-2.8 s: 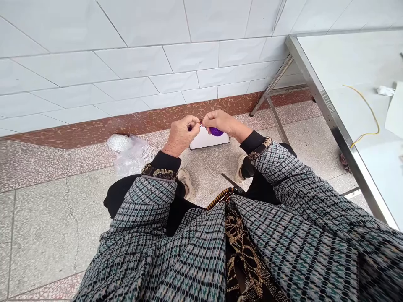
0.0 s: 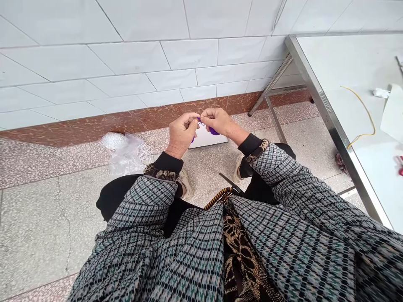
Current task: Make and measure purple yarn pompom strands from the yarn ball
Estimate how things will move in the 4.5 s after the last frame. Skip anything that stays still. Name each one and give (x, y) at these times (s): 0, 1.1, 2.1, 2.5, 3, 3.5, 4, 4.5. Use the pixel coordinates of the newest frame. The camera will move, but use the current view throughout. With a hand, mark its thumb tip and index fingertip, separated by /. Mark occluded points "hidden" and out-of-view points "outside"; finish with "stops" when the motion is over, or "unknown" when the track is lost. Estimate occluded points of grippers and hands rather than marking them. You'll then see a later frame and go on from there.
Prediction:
purple yarn ball: (192, 138) (180, 134) (183, 133) (186, 135) (188, 139) (183, 133) (188, 140) (189, 139)
purple yarn ball: (214, 130) (222, 110) (214, 133) (211, 135) (210, 134) (210, 136) (208, 133) (206, 127)
left hand: (196, 122)/(199, 117) (187, 119)/(185, 125) (190, 114)/(190, 119) (194, 116)/(192, 127) (195, 125)/(195, 129) (195, 129)/(196, 134) (195, 126)/(192, 125) (194, 124)/(194, 125)
right hand: (198, 119)/(201, 122) (215, 111)/(213, 114) (196, 123)/(193, 125) (189, 122)/(196, 128) (187, 115)/(196, 129) (188, 122)/(196, 126) (194, 122)/(195, 123) (198, 127)/(195, 126)

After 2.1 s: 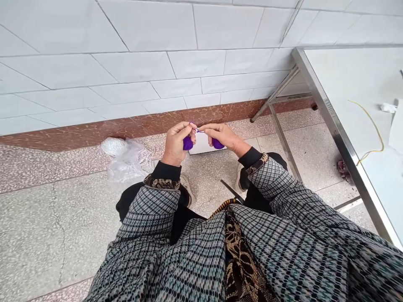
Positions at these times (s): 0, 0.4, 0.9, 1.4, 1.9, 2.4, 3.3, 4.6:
purple yarn ball: (188, 143) (191, 146) (192, 149) (187, 143) (191, 150) stops
purple yarn ball: (218, 143) (215, 144) (214, 144) (214, 146) (212, 141) (209, 135) (211, 134) (213, 143)
left hand: (196, 125)/(195, 129) (199, 127)/(196, 137) (199, 135)/(199, 139) (199, 140)/(201, 143) (199, 135)/(196, 133) (198, 133)/(198, 134) (201, 134)/(200, 135) (202, 140)/(201, 139)
right hand: (200, 132)/(197, 134) (193, 132)/(200, 137) (191, 124)/(200, 138) (192, 131)/(200, 136) (198, 130)/(199, 132) (201, 135)/(198, 134) (203, 134)/(202, 135) (202, 133)/(205, 137)

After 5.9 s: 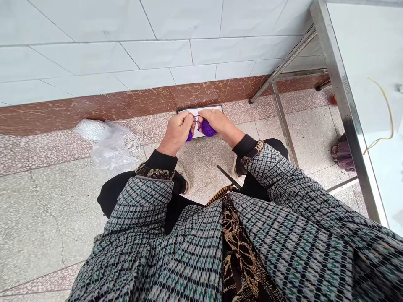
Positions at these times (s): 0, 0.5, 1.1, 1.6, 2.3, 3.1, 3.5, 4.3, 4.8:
left hand: (191, 116)/(191, 124) (193, 119)/(194, 127) (194, 119)/(197, 119) (195, 121)/(196, 123) (195, 118)/(194, 121) (196, 123)/(197, 125) (193, 123)/(194, 124) (194, 125)/(193, 124) (197, 126)/(196, 125)
right hand: (193, 112)/(199, 122) (187, 107)/(198, 122) (193, 110)/(200, 120) (197, 113)/(201, 123) (197, 115)/(197, 118) (199, 120)/(201, 125) (201, 120)/(200, 122) (198, 116)/(201, 119) (196, 114)/(200, 117)

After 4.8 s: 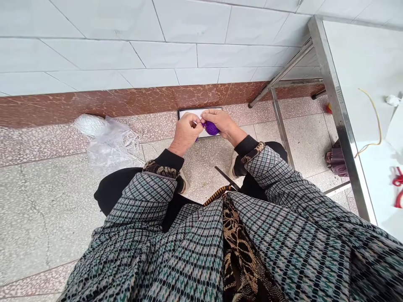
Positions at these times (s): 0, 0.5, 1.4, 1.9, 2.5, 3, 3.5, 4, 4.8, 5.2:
purple yarn ball: hidden (194, 135) (186, 131) (186, 134) (184, 134) (181, 137) (181, 135) (179, 132) (182, 131) (188, 136)
purple yarn ball: (212, 128) (210, 128) (221, 127) (226, 123) (227, 129) (234, 135) (230, 120) (243, 112) (221, 136) (218, 143)
left hand: (199, 125)/(198, 125) (199, 119)/(195, 120) (195, 111)/(184, 116) (199, 116)/(196, 115) (191, 101)/(192, 103) (171, 93)/(202, 118) (158, 92)/(204, 113) (146, 91)/(195, 104) (153, 85)/(190, 96) (171, 93)/(194, 100)
right hand: (198, 114)/(202, 117) (196, 117)/(197, 118) (203, 113)/(215, 118) (210, 99)/(215, 109) (205, 117)/(198, 119) (216, 133)/(213, 137) (219, 99)/(217, 111) (230, 89)/(219, 99) (196, 127)/(187, 120) (191, 140)/(189, 141)

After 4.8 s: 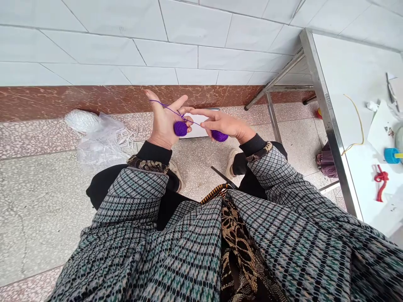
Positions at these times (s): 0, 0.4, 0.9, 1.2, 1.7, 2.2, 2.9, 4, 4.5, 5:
purple yarn ball: (180, 128) (186, 134) (184, 131) (186, 130) (187, 128) (188, 125) (189, 128) (188, 128) (191, 130) hidden
purple yarn ball: (219, 134) (217, 140) (236, 131) (236, 131) (237, 125) (234, 121) (235, 120) (231, 123) (229, 120) (214, 118)
left hand: (155, 82)/(190, 95) (172, 91)/(193, 99) (190, 97)/(187, 88) (189, 96)/(187, 87) (189, 92)/(180, 82) (192, 100)/(182, 80) (195, 104)/(191, 82) (194, 96)/(194, 83) (198, 100)/(196, 84) (214, 128)/(215, 102)
right hand: (195, 124)/(187, 118) (191, 136)/(188, 138) (213, 106)/(207, 112) (215, 104)/(212, 113) (222, 94)/(215, 111) (230, 98)/(222, 108) (232, 94)/(221, 106) (224, 93)/(215, 110) (226, 92)/(217, 107) unknown

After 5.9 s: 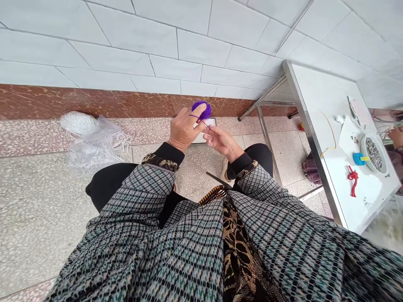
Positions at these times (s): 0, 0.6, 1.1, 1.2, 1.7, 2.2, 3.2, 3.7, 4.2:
purple yarn ball: hidden (190, 140) (181, 140) (178, 140) (170, 134) (185, 146) (160, 154) hidden hidden
purple yarn ball: (201, 110) (228, 104) (270, 96) (282, 94) (305, 91) (337, 86) outside outside (346, 70)
left hand: (198, 119)/(203, 106) (207, 130)/(213, 116) (192, 132)/(201, 118) (189, 131)/(198, 125) (183, 126)/(186, 122) (197, 147)/(195, 147) (180, 150)/(168, 152) unknown
right hand: (208, 123)/(209, 124) (225, 96)/(221, 103) (276, 89)/(270, 88) (288, 95)/(284, 87) (308, 98)/(306, 88) (296, 106)/(310, 101) outside outside (358, 69)/(328, 71)

